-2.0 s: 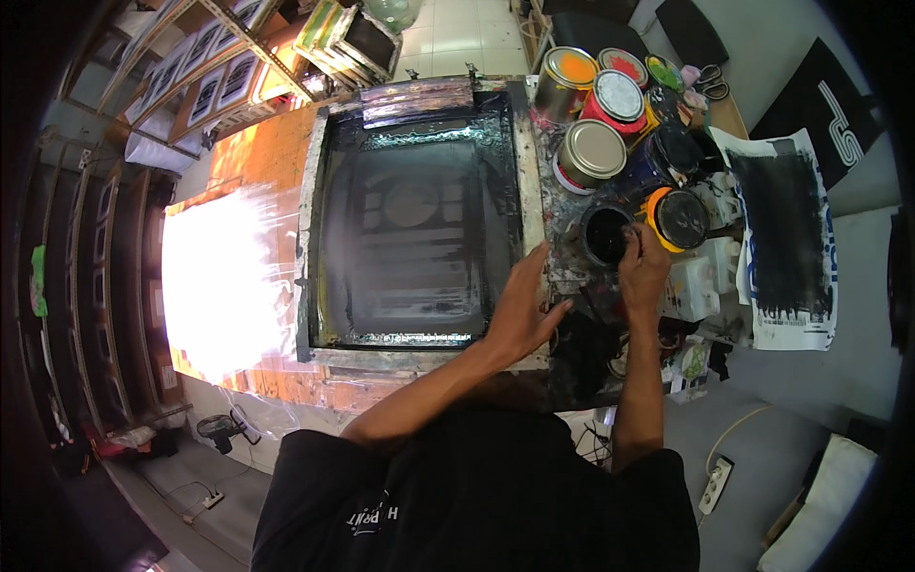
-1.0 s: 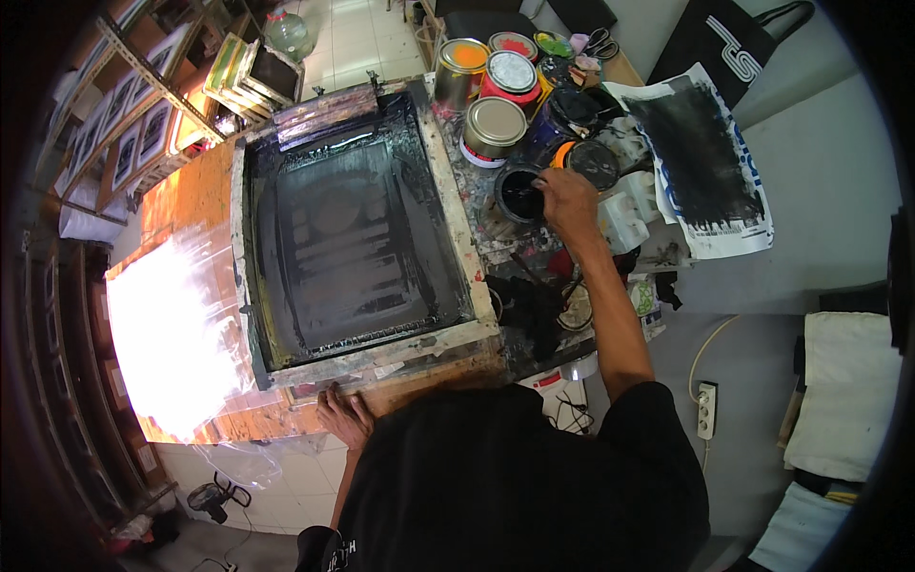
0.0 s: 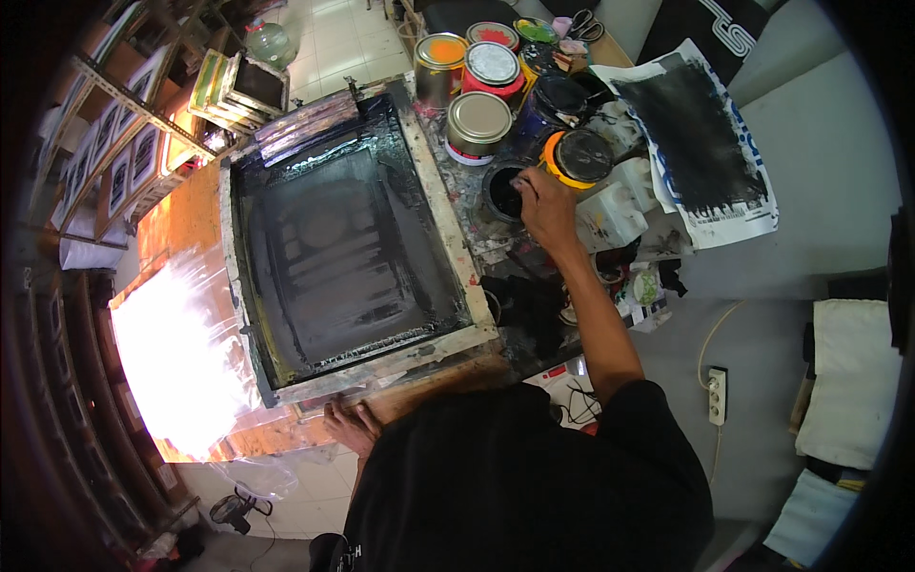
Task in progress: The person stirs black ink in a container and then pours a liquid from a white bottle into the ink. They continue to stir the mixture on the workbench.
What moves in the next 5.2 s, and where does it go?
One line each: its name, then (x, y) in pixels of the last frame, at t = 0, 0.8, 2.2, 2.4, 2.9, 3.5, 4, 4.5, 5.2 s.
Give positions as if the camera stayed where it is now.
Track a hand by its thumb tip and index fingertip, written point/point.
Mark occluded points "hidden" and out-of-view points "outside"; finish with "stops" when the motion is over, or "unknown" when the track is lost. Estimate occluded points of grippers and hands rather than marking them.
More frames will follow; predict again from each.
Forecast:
thin ink stirring stick: (516, 184) (536, 188) (529, 190) (523, 178) (518, 188) (532, 186) (533, 182) (524, 183) (505, 186)
right hand: (522, 183)/(523, 181) (542, 185)/(550, 184) (539, 189)/(539, 185) (531, 171)/(533, 168) (526, 182)/(527, 180) (543, 180)/(547, 178) (546, 176)/(547, 171) (536, 175)/(538, 173) (508, 188)/(512, 186)

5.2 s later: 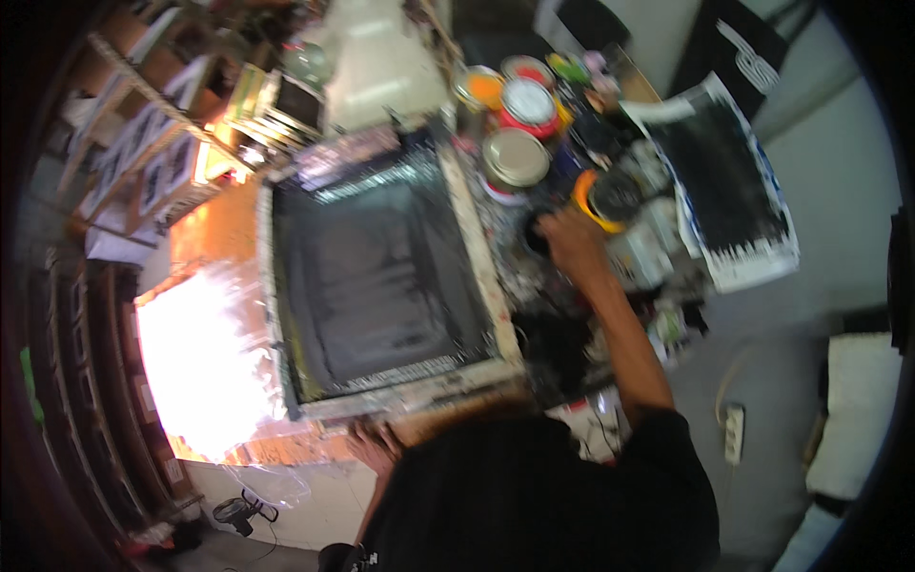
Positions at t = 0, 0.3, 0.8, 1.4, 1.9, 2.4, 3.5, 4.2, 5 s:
thin ink stirring stick: (540, 225) (551, 230) (542, 226) (544, 229) (548, 226) (549, 224) (557, 231) (560, 214) (559, 229)
right hand: (543, 227)/(547, 225) (556, 233)/(559, 224) (549, 229)/(553, 226) (548, 229)/(553, 225) (550, 226)/(554, 218) (551, 224)/(556, 218) (557, 232)/(566, 229) (559, 207)/(568, 202) (562, 225)/(571, 223)

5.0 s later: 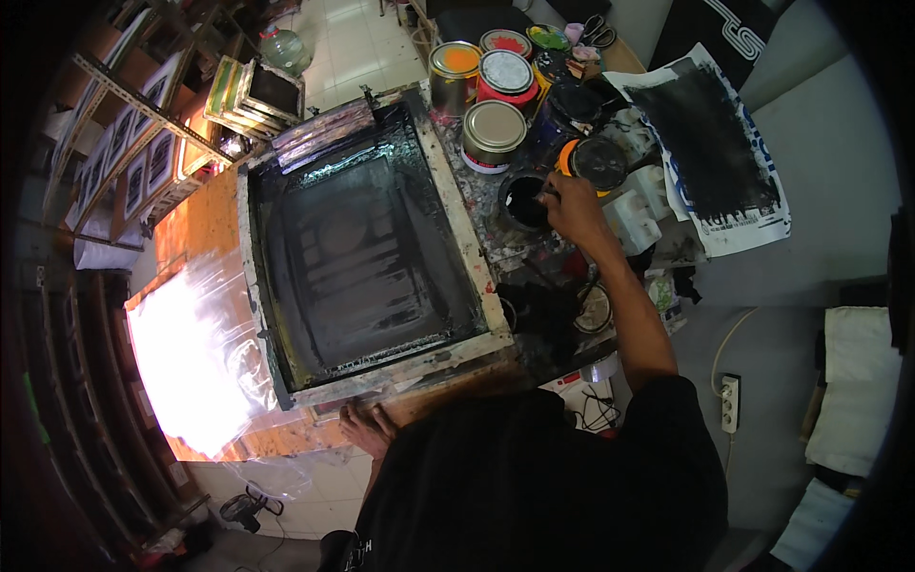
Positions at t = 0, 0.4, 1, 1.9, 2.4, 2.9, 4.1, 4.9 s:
right hand: (541, 193)/(551, 191) (545, 193)/(552, 189) (544, 178)/(553, 171) (542, 176)/(552, 170) (532, 181)/(541, 170) (530, 191)/(540, 185) (526, 193)/(530, 187) (558, 187)/(566, 173)

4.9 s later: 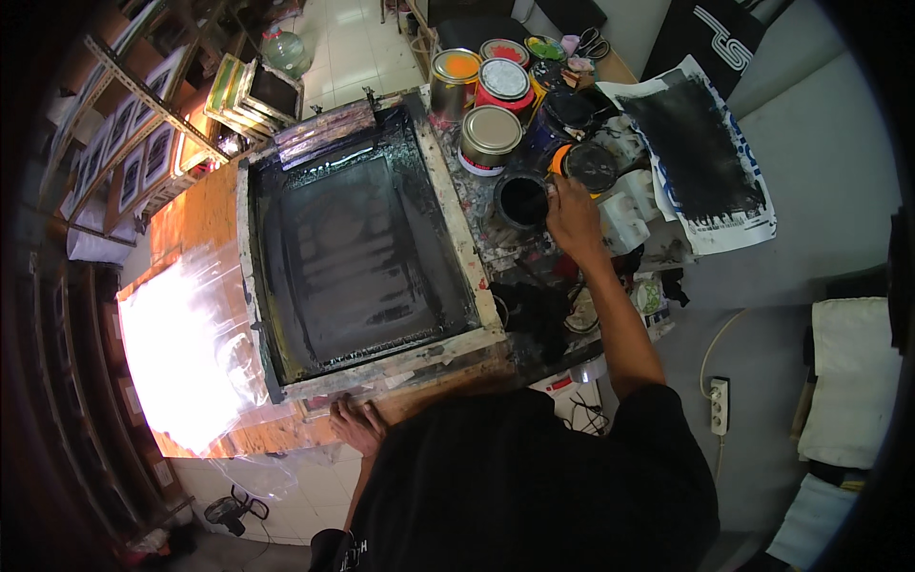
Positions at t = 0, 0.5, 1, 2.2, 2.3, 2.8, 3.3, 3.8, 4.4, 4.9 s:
thin ink stirring stick: (543, 194) (525, 203) (525, 203) hidden hidden hidden hidden hidden hidden hidden
left hand: (367, 402)/(341, 396) (374, 401)/(347, 393) (366, 405)/(345, 390) (384, 448)/(385, 442) (379, 447)/(379, 441) (389, 455)/(382, 452) (434, 434)/(415, 422) (426, 455)/(404, 434) (371, 483)/(367, 472) (373, 482)/(365, 470)
right hand: (552, 190)/(559, 177) (548, 216)/(557, 199) (597, 267)/(558, 272) (374, 440)/(373, 425) (376, 441)/(376, 428) (454, 409)/(459, 399) (476, 377)/(480, 380) (482, 358)/(487, 364) (492, 331)/(495, 339) (490, 341)/(495, 342)

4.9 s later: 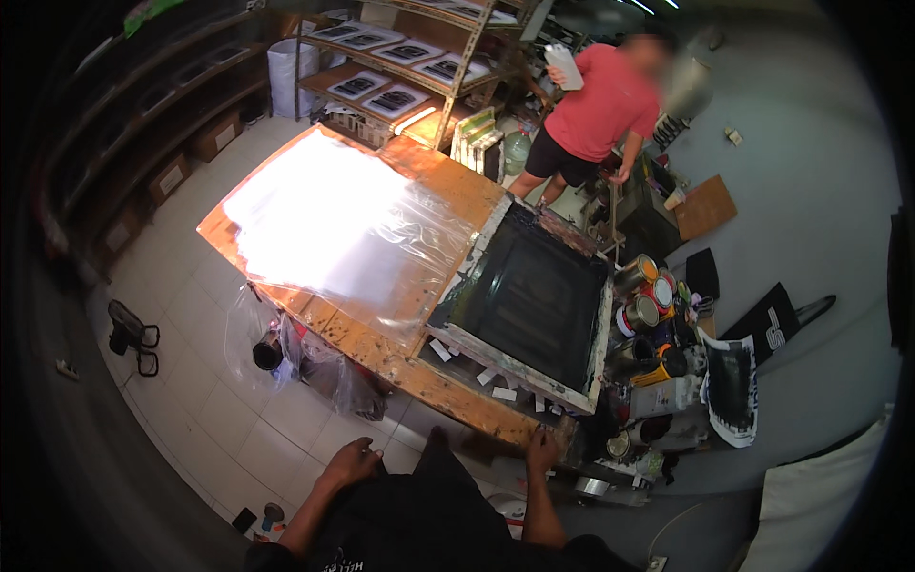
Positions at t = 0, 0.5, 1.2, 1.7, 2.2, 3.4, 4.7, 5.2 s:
clean white plastic jug with cap: (565, 67) (565, 67) (575, 189) (611, 292) (618, 450) (611, 434) stops
small white bottle cap: hidden hidden hidden hidden (694, 387) hidden hidden (674, 381)
left hand: (382, 454)/(371, 442) (403, 418)/(389, 403) (345, 360)/(344, 347) (412, 342)/(423, 326) (610, 376)/(624, 357) (683, 373)/(695, 371) (667, 386)/(671, 381) (673, 382)/(672, 377)
right hand: (542, 431)/(539, 437) (528, 363)/(546, 343) (564, 184)/(603, 172) (616, 287)/(661, 281) (610, 452)/(638, 454) (644, 419)/(675, 424) (633, 402)/(664, 406) (632, 401)/(664, 403)

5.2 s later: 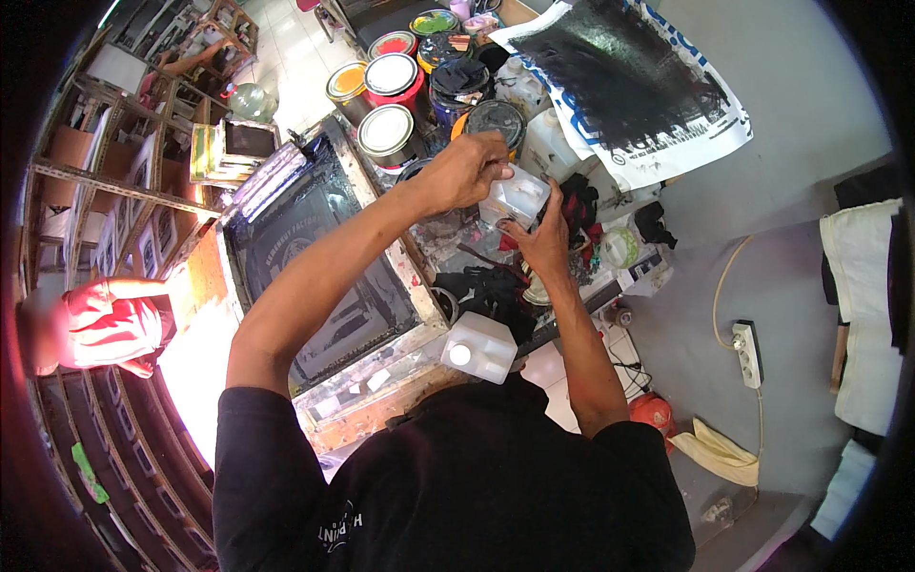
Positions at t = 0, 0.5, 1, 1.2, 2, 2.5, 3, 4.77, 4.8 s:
ink-stained white plastic bottle: (516, 199) (502, 213) (514, 214) (516, 214) (516, 202) (517, 199) (512, 194) (488, 158) (487, 156)
small white bottle cap: (505, 172) (328, 157) (269, 317) (264, 330) (275, 340) (277, 343) (280, 346) (290, 347) (290, 347)
left hand: (507, 172)/(501, 164) (333, 149)/(344, 150) (271, 312)/(281, 314) (267, 326)/(276, 329) (276, 337)/(286, 338) (278, 340)/(287, 341) (281, 342)/(289, 343) (290, 345)/(299, 344) (291, 345)/(299, 344)
right hand: (506, 223)/(550, 178) (508, 240)/(536, 170) (507, 231)/(511, 152) (510, 229)/(512, 150) (511, 222)/(501, 143) (516, 218)/(504, 142) (510, 213)/(489, 138) (470, 166)/(431, 148) (470, 164)/(432, 147)

